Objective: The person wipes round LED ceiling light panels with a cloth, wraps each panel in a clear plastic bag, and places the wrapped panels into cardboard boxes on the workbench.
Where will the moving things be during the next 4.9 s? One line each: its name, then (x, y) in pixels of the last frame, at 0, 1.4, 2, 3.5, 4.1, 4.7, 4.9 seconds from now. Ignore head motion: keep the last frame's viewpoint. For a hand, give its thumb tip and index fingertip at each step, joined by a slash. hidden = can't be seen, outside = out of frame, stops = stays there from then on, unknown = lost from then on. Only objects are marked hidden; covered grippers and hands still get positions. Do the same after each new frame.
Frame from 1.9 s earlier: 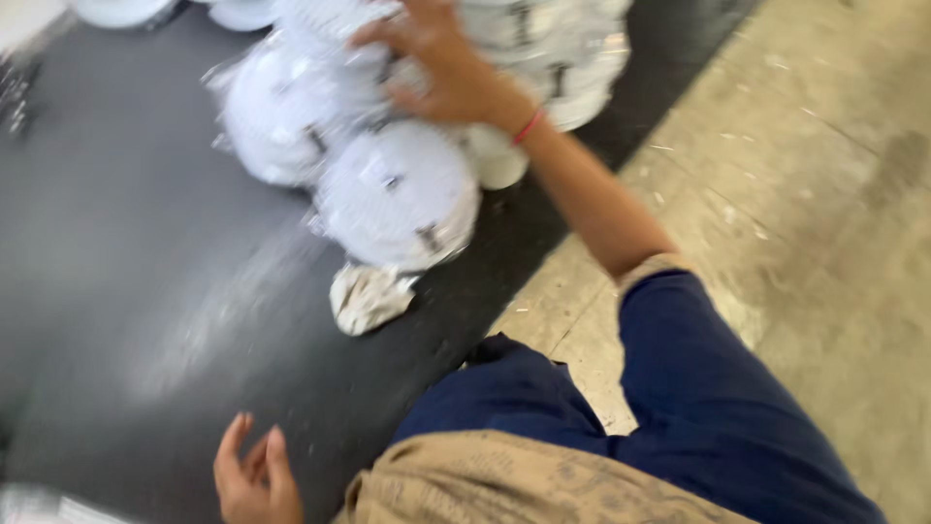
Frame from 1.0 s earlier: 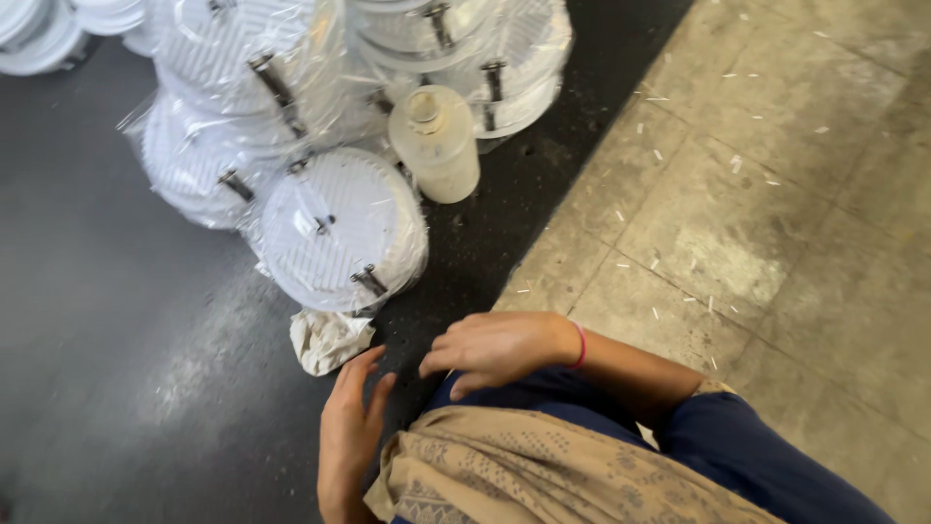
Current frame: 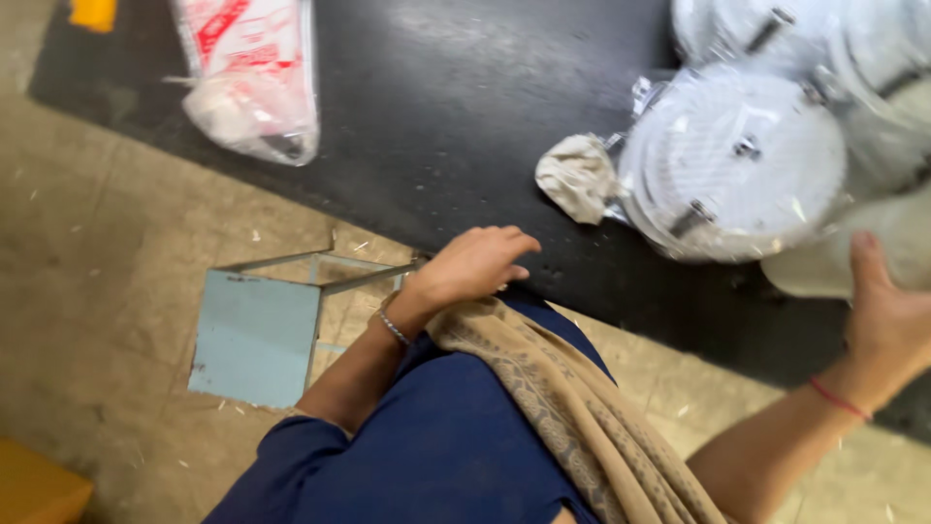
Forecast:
round white LED panel: hidden hidden outside outside (465, 77) (484, 93) (476, 125)
round white LED panel: hidden hidden outside outside (423, 14) stops
round white LED panel: hidden hidden outside outside (516, 72) outside outside
left hand: (525, 275)/(534, 247) (416, 183)/(414, 181) (441, 250)/(432, 226) (411, 189)/(409, 183) (433, 92)/(397, 64) (473, 138)/(435, 117) (466, 159)/(457, 146)
right hand: (862, 266)/(901, 270) outside outside (563, 24)/(560, 11) (607, 132)/(573, 127) outside outside

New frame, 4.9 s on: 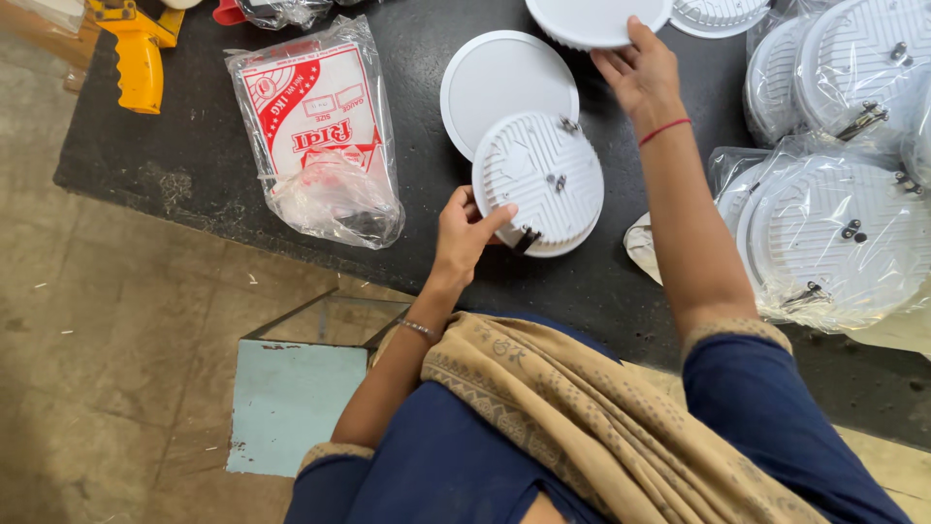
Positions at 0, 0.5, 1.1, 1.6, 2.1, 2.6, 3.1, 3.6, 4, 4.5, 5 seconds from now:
white wiping cloth: (640, 245) (640, 245) (675, 233) (533, 219) (522, 261) (552, 319) (528, 159) (479, 133) (508, 142) (526, 75) (487, 167)
round white LED panel: (538, 183) (578, 239) (569, 239) (565, 236) (557, 237) (556, 237) (627, 231) stops
round white LED panel: (508, 90) (508, 90) (508, 90) (508, 90) (508, 90) (508, 90) (499, 114) (503, 104) (481, 129) stops
round white LED panel: (599, 9) hidden hidden hidden hidden hidden (559, 30) stops
left hand: (512, 208)/(495, 191) (551, 300)/(567, 293) (508, 258)/(493, 217) (505, 246)/(508, 218) (490, 233)/(499, 211) (508, 248)/(499, 214) (469, 130)/(446, 111) (487, 136)/(464, 109) (470, 176)/(440, 139) (469, 184)/(435, 140) (453, 166)/(438, 136)
right hand: (632, 4)/(615, 9) (687, 160)/(678, 149) (684, 244)/(689, 217) (530, 260)/(511, 223) (528, 288)/(496, 262) (566, 342)/(536, 331) (565, 156)/(541, 132) (502, 145)/(484, 126) (529, 161)/(506, 136) (521, 95)/(511, 53) (507, 189)/(479, 151)

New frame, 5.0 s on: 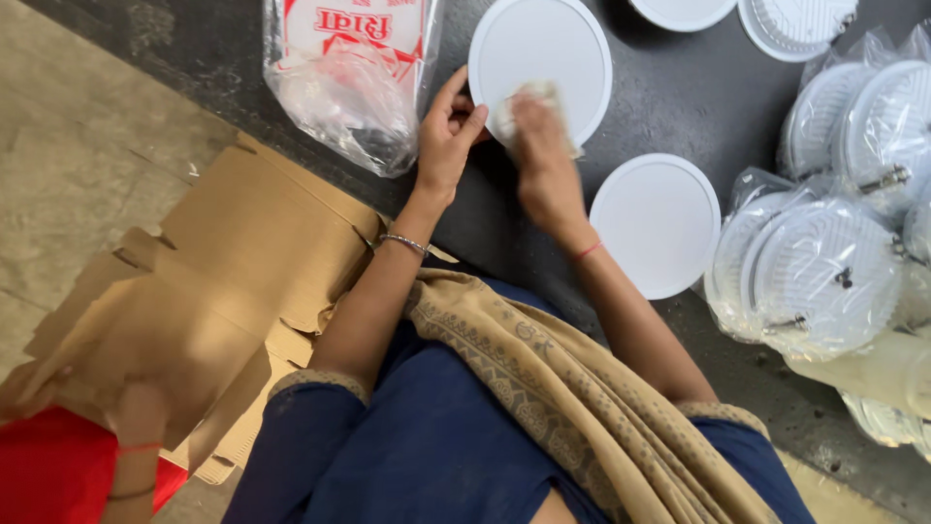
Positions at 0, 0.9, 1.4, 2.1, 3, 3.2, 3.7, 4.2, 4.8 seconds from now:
white wiping cloth: (529, 116) (722, 24) outside (585, 29) (659, 186) (673, 238) (702, 251) (699, 223) (810, 67)
round white LED panel: (540, 73) (529, 197) stops
round white LED panel: (682, 7) (682, 7) outside outside outside stops
round white LED panel: (797, 17) (797, 17) (797, 17) (797, 17) (797, 17) (797, 17) outside outside outside
left hand: (482, 104)/(473, 65) (509, 109)/(506, 60) outside outside outside outside outside outside (657, 37)/(629, 10)
right hand: (533, 148)/(517, 96) (721, 45)/(736, 4) (702, 23)/outside (613, 72)/(574, 38) (643, 239)/(642, 192) (658, 279)/(659, 237) (686, 292)/(687, 256) (671, 255)/(670, 216) (789, 74)/(810, 34)

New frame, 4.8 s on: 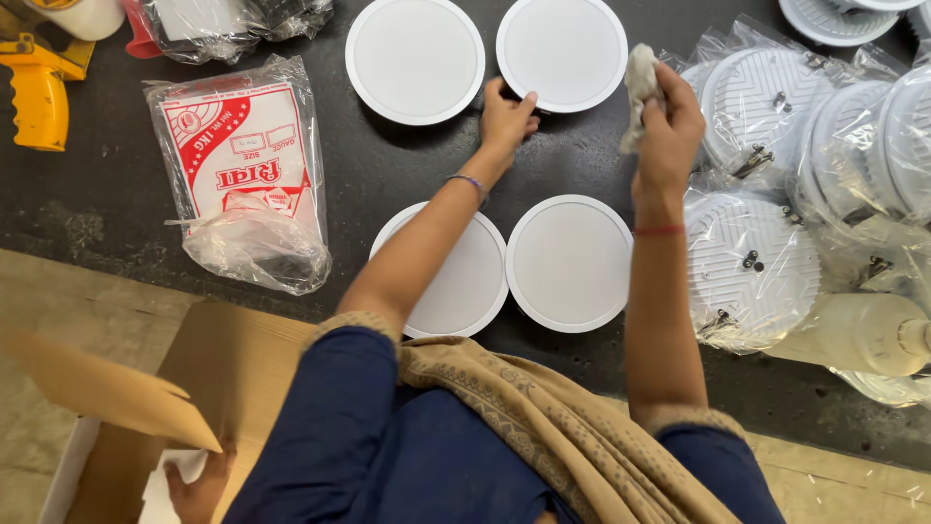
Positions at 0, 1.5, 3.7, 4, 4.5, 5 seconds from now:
white wiping cloth: (640, 95) (619, 38) (621, 104) stops
round white LED panel: (561, 48) (569, 79) (526, 96) stops
clear plastic bag: hidden hidden hidden hidden (299, 210) (317, 166)
left hand: (538, 91)/(508, 76) (545, 126)/(515, 70) unknown
right hand: (648, 93)/(650, 58) (603, 29)/outside (581, 123)/(571, 105) (488, 192)/(476, 181) (295, 224)/(288, 210) (407, 128)/(414, 139)

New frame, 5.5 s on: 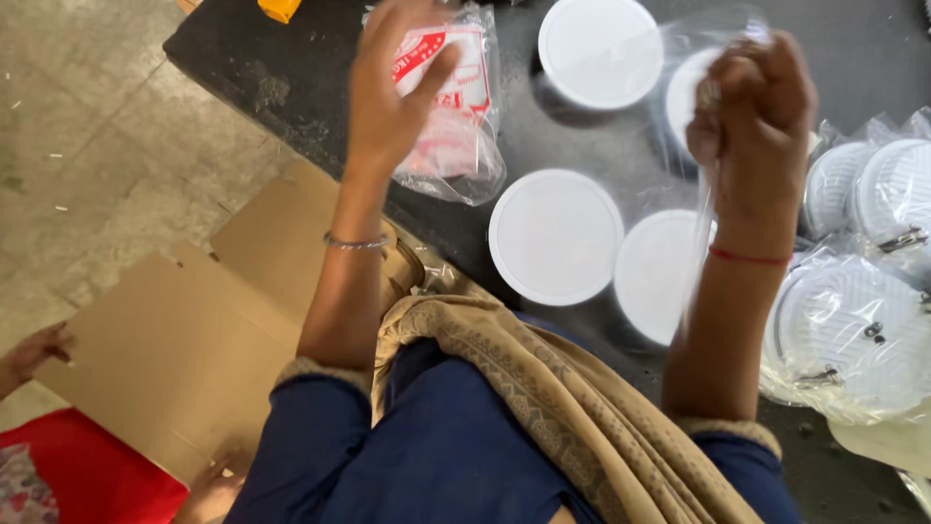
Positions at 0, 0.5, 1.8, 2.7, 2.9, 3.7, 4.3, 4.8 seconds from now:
clear plastic bag: (698, 160) (545, 123) (594, 142) (583, 194) (657, 153) (696, 132) (475, 135) (549, 131)
left hand: (464, 63)/(446, 35) (430, 66)/(410, 66) (516, 78)/(517, 66) (572, 126)/(604, 77) (569, 216)/(615, 165) (561, 243)/(571, 248) (378, 70)/(343, 55) (498, 151)/(507, 119)
right hand: (717, 67)/(722, 69) (661, 130)/(680, 117) (676, 102)/(679, 104) (586, 218)/(612, 176) (697, 163)/(740, 111) (617, 120)/(754, 24) (534, 208)/(542, 117) (538, 199)/(526, 162)

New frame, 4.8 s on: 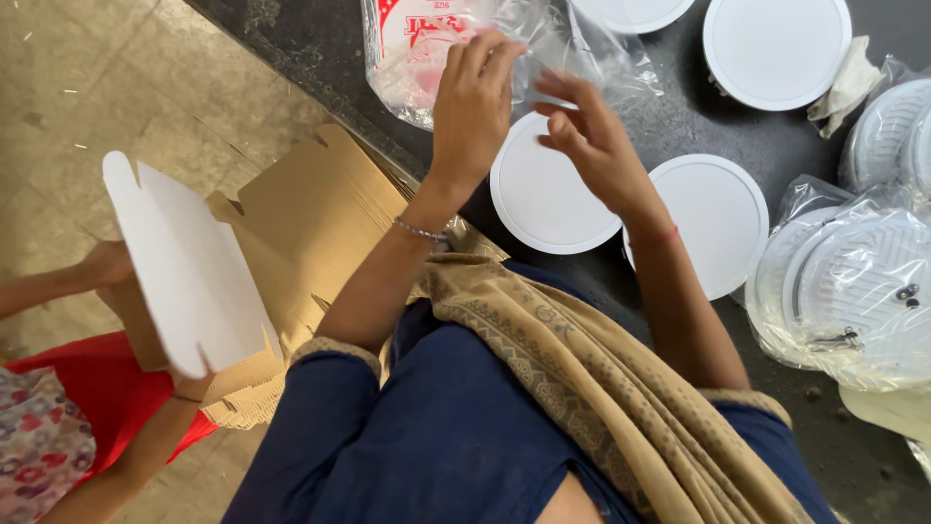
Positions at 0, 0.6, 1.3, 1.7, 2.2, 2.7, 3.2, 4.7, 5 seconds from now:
round white LED panel: (557, 182) (563, 141) (594, 171) (579, 182) (577, 172) (571, 146) (559, 151) (557, 131) (576, 127)
clear plastic bag: (567, 51) (567, 53) (568, 37) (555, 60) (562, 75) (546, 60) (521, 65) (566, 103) (582, 142)
left hand: (507, 77)/(518, 34) outside (592, 82)/(609, 54) (595, 154)/(610, 133) (544, 155)/(562, 129) (554, 172)/(568, 143) (574, 132)/(578, 108) (684, 212)/(715, 186) (533, 219)/(563, 122)
right hand: (549, 133)/(538, 89) (557, 183)/(547, 158) (668, 181)/(646, 163) (659, 147)/(629, 147) (663, 174)/(627, 167) (634, 148)/(597, 145) (617, 174)/(587, 171) (607, 188)/(608, 158) (633, 164)/(621, 146)

